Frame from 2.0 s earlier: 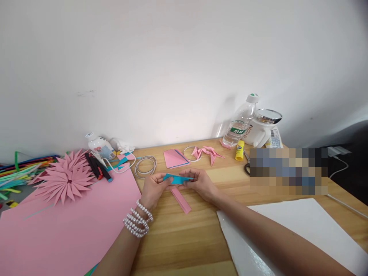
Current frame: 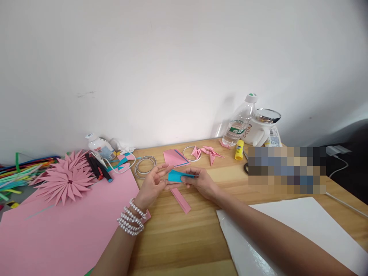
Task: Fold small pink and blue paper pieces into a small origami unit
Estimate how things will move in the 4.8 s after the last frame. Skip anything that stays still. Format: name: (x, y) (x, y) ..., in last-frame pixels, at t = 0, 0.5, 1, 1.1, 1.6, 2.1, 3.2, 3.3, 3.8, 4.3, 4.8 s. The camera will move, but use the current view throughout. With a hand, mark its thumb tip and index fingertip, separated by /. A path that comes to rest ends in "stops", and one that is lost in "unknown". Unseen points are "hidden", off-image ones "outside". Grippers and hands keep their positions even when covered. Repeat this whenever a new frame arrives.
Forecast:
small blue folded paper: (179, 177) (176, 177) (174, 176) (174, 177) (175, 184) (172, 178) (175, 172) (175, 172) (175, 174) stops
left hand: (172, 181)/(170, 167) (176, 178)/(176, 177) (173, 175)/(172, 174) (172, 175)/(170, 172) (174, 175)/(173, 170) (172, 175)/(171, 177) (174, 178)/(174, 178) (174, 178)/(174, 177) (173, 175)/(165, 161) (175, 177)/(172, 168) (176, 177)/(176, 172)
right hand: (181, 179)/(182, 178) (181, 181)/(180, 179) (180, 182)/(180, 182) (179, 185)/(180, 184) (178, 184)/(178, 183) (185, 178)/(184, 166) (182, 181)/(179, 173) (182, 178)/(179, 174) (182, 180)/(182, 174) (182, 179)/(183, 174) (182, 180)/(179, 173)

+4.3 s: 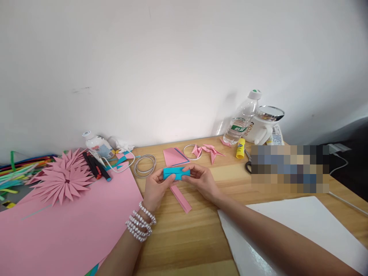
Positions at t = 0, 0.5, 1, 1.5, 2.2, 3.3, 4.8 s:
left hand: (176, 176)/(173, 167) (177, 177)/(176, 171) (175, 175)/(176, 174) (180, 180)/(178, 175) (174, 173)/(176, 172) (174, 173)/(173, 172) (178, 179)/(177, 177)

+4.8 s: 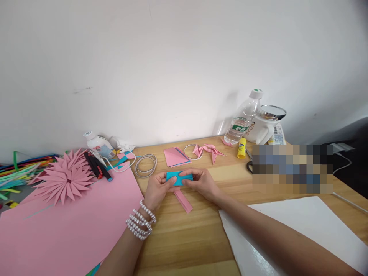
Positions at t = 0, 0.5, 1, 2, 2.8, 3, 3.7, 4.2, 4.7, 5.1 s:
left hand: (179, 178)/(178, 177) (179, 178)/(177, 179) (177, 176)/(173, 177) (179, 185)/(175, 178) (176, 181)/(177, 173) (177, 181)/(177, 176) (177, 179)/(179, 175) (185, 185)/(181, 183) (182, 182)/(176, 179) (180, 178)/(176, 176)
right hand: (183, 182)/(181, 177) (183, 183)/(183, 168) (184, 183)/(183, 168) (183, 185)/(178, 179) (184, 183)/(181, 174) (184, 181)/(183, 167) (186, 173)/(185, 171) (181, 183)/(183, 179) (180, 183)/(183, 175) (181, 180)/(183, 173)

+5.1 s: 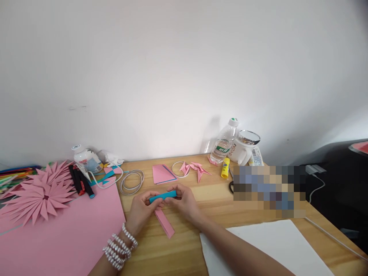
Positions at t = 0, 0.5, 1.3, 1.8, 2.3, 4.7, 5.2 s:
right hand: (165, 200)/(169, 193) (170, 190)/(168, 191) (167, 198)/(166, 197) (165, 206)/(166, 193) (167, 201)/(168, 194) (168, 195)/(168, 194) (168, 195)/(168, 194)

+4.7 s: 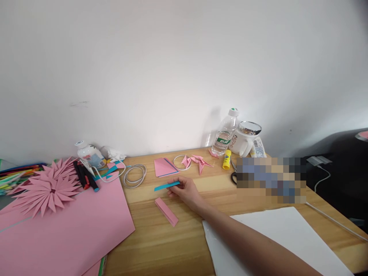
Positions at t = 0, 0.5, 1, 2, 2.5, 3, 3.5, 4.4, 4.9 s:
small blue folded paper: (167, 186) (167, 186) (168, 178) (167, 182) (162, 188) (162, 188) (165, 189) (166, 185) (166, 185)
right hand: (169, 186)/(169, 185) (169, 186)/(169, 185) (171, 182)/(170, 178) (171, 186)/(171, 188) (169, 194)/(162, 196) (169, 194)/(162, 195) (168, 192)/(168, 193) (170, 185)/(172, 183) (171, 185)/(172, 182)

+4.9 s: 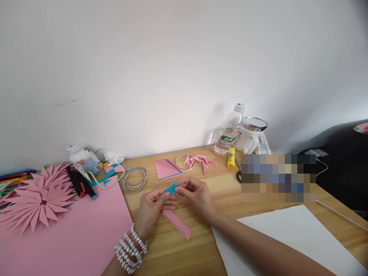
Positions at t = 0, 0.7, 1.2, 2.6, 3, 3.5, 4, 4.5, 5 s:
small blue folded paper: (171, 189) (170, 191) (172, 196) (172, 192) (176, 195) (177, 199) (171, 194) (167, 191) (160, 185)
folded pink paper strip: (177, 223) (177, 223) (177, 223) (177, 223) (177, 223) (177, 223) (177, 223) (177, 223) (177, 206)
left hand: (173, 193)/(174, 196) (168, 188)/(172, 194) (174, 196)/(174, 203) (169, 191)/(170, 198) (172, 195)/(173, 198) (171, 198)/(172, 204) (168, 193)/(168, 198) (164, 190)/(164, 193) (158, 187)/(155, 182)
right hand: (176, 190)/(177, 186) (175, 188)/(177, 190) (173, 192)/(175, 194) (174, 188)/(178, 192) (171, 199)/(176, 197) (169, 204)/(175, 197) (172, 193)/(177, 196) (170, 200)/(172, 191) (174, 210)/(171, 209)

